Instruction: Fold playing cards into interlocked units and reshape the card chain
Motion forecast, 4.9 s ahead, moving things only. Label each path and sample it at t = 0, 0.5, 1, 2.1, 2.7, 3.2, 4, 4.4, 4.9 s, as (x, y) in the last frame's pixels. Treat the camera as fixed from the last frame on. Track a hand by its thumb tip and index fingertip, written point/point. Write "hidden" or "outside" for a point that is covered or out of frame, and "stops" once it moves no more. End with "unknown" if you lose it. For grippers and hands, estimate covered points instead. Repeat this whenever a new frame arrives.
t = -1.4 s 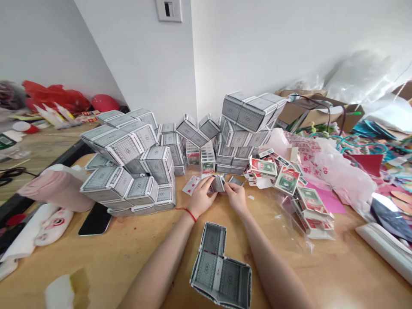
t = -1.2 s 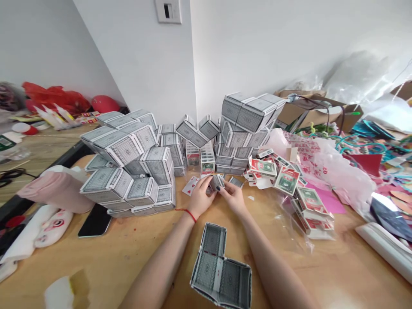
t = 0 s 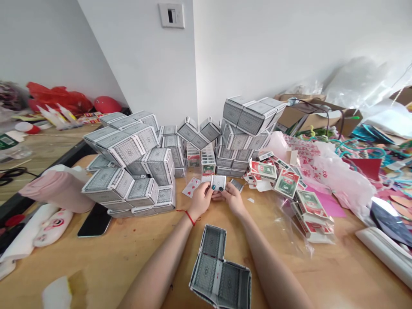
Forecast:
folded grey-backed playing card unit: (219, 183) (216, 192) (215, 196) (215, 196) (224, 195) (225, 195) (234, 192) (234, 187) (236, 186)
black-suit playing card: hidden (207, 183) (207, 183) (207, 183) (207, 183) (207, 183) (210, 186) (209, 187) (210, 194)
left hand: (212, 189)/(214, 186) (210, 188)/(212, 192) (211, 187)/(209, 198) (185, 225)/(181, 234) (155, 233)/(152, 243) unknown
right hand: (220, 189)/(219, 187) (215, 192)/(217, 188) (218, 190)/(216, 189) (220, 189)/(217, 189) (232, 189)/(228, 189) (232, 189)/(228, 188) (242, 193)/(244, 187) (228, 193)/(227, 190) (225, 192)/(225, 189)

